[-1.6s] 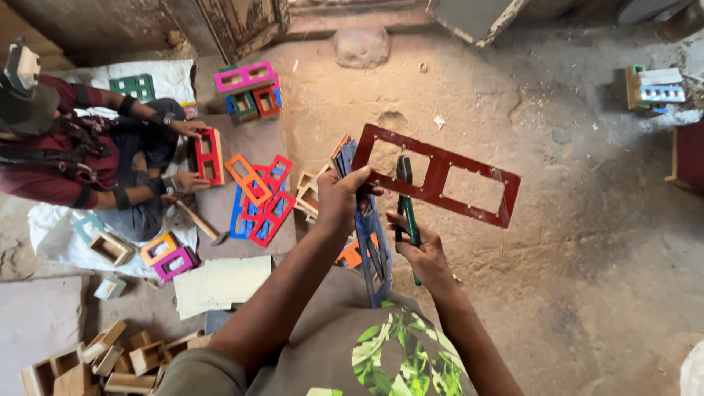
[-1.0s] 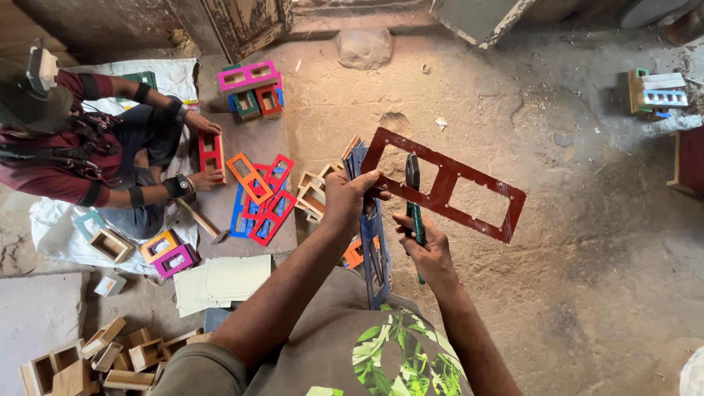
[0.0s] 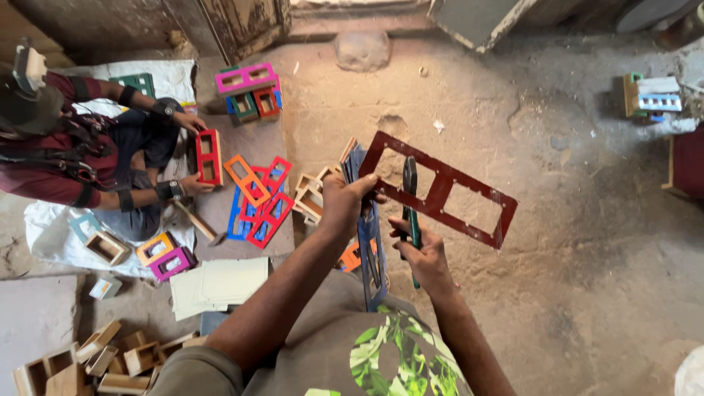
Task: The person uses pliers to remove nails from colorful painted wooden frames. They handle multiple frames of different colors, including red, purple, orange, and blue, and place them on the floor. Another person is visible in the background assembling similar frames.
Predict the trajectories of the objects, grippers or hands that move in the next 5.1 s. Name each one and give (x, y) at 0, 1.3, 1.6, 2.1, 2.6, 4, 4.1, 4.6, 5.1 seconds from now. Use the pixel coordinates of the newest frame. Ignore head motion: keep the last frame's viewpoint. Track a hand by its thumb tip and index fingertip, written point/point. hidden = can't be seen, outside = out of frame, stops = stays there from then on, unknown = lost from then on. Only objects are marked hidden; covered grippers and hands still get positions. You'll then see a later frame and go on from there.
green-handled pliers: (411, 211) (409, 216) (413, 217) (411, 219) (411, 216) (356, 238) (357, 243) (336, 264) (333, 224)
dark red two-window frame: (439, 190) (437, 192) (437, 194) (433, 195) (429, 191) (309, 250) (316, 254) (279, 231) (231, 202)
stack of blue and orange frames: (365, 228) (365, 230) (365, 229) (364, 228) (363, 226) (221, 302) (217, 316) (219, 321) (239, 254)
left hand: (373, 178)/(378, 182) (374, 180)/(379, 184) (374, 181)/(377, 184) (374, 180)/(375, 188) (375, 182)/(376, 188) (227, 256)/(228, 258) (221, 273)/(221, 275) (210, 281)/(214, 281) (200, 220)/(224, 216)
right hand: (400, 248)/(393, 224) (399, 246)/(390, 227) (399, 247)/(392, 224) (401, 250)/(390, 228) (398, 246)/(389, 223) (353, 257)/(354, 262) (351, 258)/(352, 262) (329, 278)/(347, 275) (327, 242)/(323, 243)

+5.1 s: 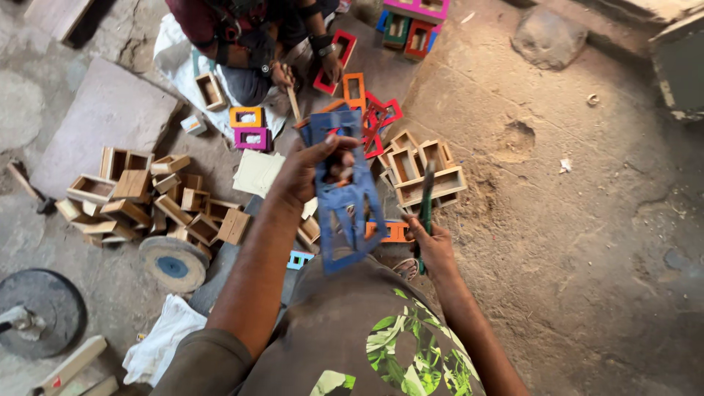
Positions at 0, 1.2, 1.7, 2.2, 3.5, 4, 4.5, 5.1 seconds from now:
green-handled pliers: (426, 209) (506, 199) (478, 214) (621, 221) (482, 246) (487, 246) (477, 236) (483, 238)
blue two-window frame: hidden (450, 218) (457, 268) (483, 234) (537, 221) (532, 224) (547, 204) (540, 213)
stack of blue and orange frames: (343, 187) (416, 196) (439, 171) (440, 166) (435, 219) (434, 216) (441, 203) (439, 216)
left hand: (334, 136)/(351, 143) (430, 144)/(444, 163) (444, 203)/(440, 202) (447, 189)/(445, 188) (474, 192)/(473, 197) (475, 194)/(475, 200) (474, 176)/(473, 185) (478, 186)/(478, 193)
right hand: (411, 221)/(405, 218) (473, 218)/(476, 214) (465, 260)/(479, 260) (572, 229)/(582, 220) (462, 285)/(458, 243) (465, 280)/(464, 236) (460, 263)/(464, 235) (461, 268)/(463, 232)

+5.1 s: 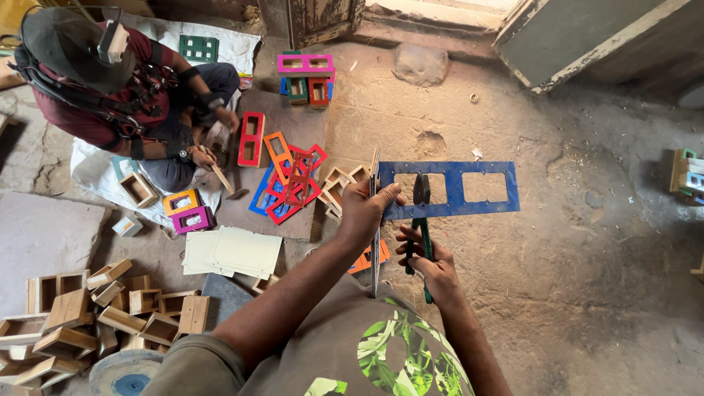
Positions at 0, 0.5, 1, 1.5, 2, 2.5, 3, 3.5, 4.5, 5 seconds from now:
green-handled pliers: (421, 228) (422, 229) (424, 230) (429, 231) (457, 244) (467, 242) (463, 242) (466, 241) (466, 242) (508, 238)
blue two-window frame: (451, 189) (452, 192) (451, 193) (455, 200) (447, 199) (444, 200) stops
stack of blue and orange frames: (375, 222) (375, 225) (374, 223) (376, 226) (366, 223) (363, 219) (361, 220) (359, 219) stops
left hand: (396, 185)/(399, 191) (398, 188)/(400, 194) (397, 188)/(399, 194) (399, 197)/(400, 205) (387, 189)/(387, 196) (383, 188)/(384, 194) (381, 187)/(381, 192) (380, 187)/(381, 192) (379, 188)/(380, 194) (373, 189)/(375, 194)
right hand: (414, 261)/(403, 229) (416, 262)/(404, 232) (419, 265)/(406, 236) (424, 258)/(416, 248) (446, 277)/(434, 245) (452, 272)/(445, 242) (451, 271)/(443, 247) (449, 269)/(443, 246) (451, 267)/(440, 252) (507, 243)/(493, 227)

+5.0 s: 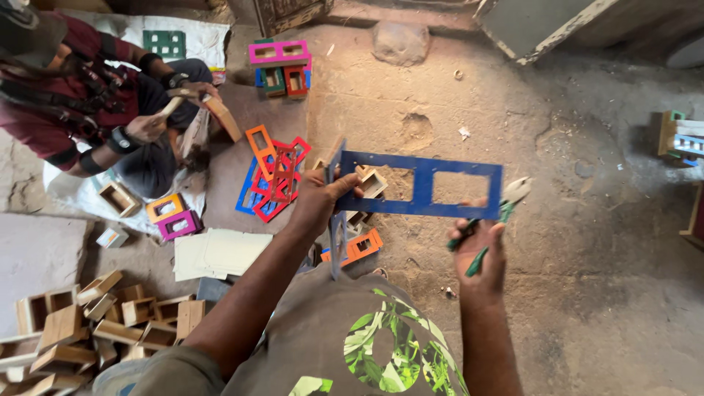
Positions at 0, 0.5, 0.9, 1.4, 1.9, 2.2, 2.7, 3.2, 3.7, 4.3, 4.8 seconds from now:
green-handled pliers: (493, 218) (451, 195) (431, 187) (443, 214) (405, 231) (417, 217) (416, 219) (418, 219) (457, 226) (452, 225) (449, 223)
blue two-window frame: (421, 185) (436, 236) (407, 253) (383, 177) (421, 150) (443, 179) (443, 181) (446, 192) (423, 185) stops
stack of blue and orange frames: (337, 211) (360, 177) (363, 192) (306, 193) (340, 204) (355, 210) (355, 210) (352, 214) (333, 208) (332, 206) (329, 201)
left hand: (353, 179)/(356, 184) (387, 185)/(385, 179) (402, 216)/(396, 210) (324, 163)/(326, 166) (352, 167)/(351, 168) (376, 181)/(376, 182) (379, 182)/(377, 183) (370, 181)/(369, 183) (350, 175)/(350, 175) stops
right hand: (492, 223)/(477, 207) (442, 224)/(444, 220) (415, 218)/(413, 206) (464, 245)/(456, 222) (413, 269)/(396, 243) (410, 253)/(399, 223) (413, 256)/(401, 226) (424, 242)/(415, 231) (445, 263)/(436, 227) (439, 258)/(431, 227) (439, 254)/(431, 225)

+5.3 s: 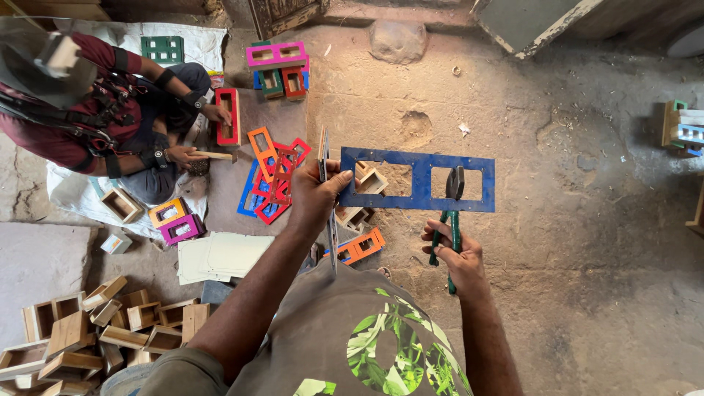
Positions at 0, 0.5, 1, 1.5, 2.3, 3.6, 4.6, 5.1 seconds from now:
green-handled pliers: (451, 220) (450, 218) (451, 214) (460, 214) (409, 278) (406, 216) (497, 221) (544, 271)
blue two-window frame: (419, 179) (418, 179) (411, 178) (411, 181) (259, 179) stops
blue two-window frame: hidden hidden hidden hidden hidden hidden (444, 240) (444, 182)
stack of blue and orange frames: (329, 201) (328, 202) (322, 205) (311, 203) (220, 252) (341, 213) (392, 162) (353, 188)
left hand: (349, 173)/(349, 171) (348, 172)/(345, 170) (337, 173)/(339, 173) (330, 178)/(330, 177) (230, 209)/(223, 212) (312, 166)/(335, 165) (414, 195)/(404, 195) (378, 161)/(378, 167)
right hand: (440, 250)/(431, 223) (439, 248)/(430, 225) (436, 238)/(432, 234) (447, 224)/(443, 215) (419, 294)/(421, 293) (395, 243)/(399, 228) (485, 248)/(485, 239) (527, 298)/(515, 278)

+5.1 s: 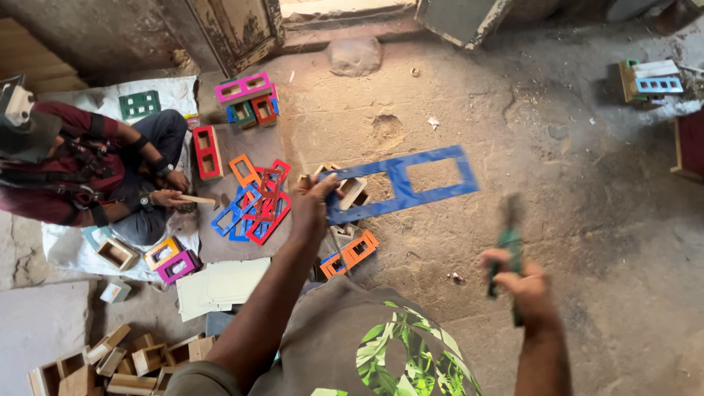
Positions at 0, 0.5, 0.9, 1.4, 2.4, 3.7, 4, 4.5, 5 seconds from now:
green-handled pliers: (510, 251) (416, 246) (416, 242) (416, 242) (470, 235) (461, 253) (411, 245) (416, 243) (420, 243)
blue two-window frame: (399, 185) (439, 197) (439, 201) (438, 201) (437, 204) (390, 178) (427, 190) (440, 204) (450, 207)
stack of blue and orange frames: (315, 207) (361, 229) (361, 227) (361, 226) (352, 219) (328, 225) (350, 219) (364, 230) (366, 235)
left hand: (333, 177)/(335, 182) (370, 185)/(373, 193) (379, 188)/(379, 196) (380, 188)/(380, 198) (372, 191)/(373, 199) (332, 179)/(335, 181) (362, 190)/(364, 197) (379, 201)/(381, 208) (373, 197)/(374, 203)
right hand: (500, 280)/(486, 262) (414, 278)/(402, 255) (412, 273)/(403, 251) (410, 272)/(402, 253) (467, 235)/(455, 229) (459, 287)/(438, 262) (411, 282)/(399, 259) (413, 274)/(402, 251) (423, 265)/(414, 260)

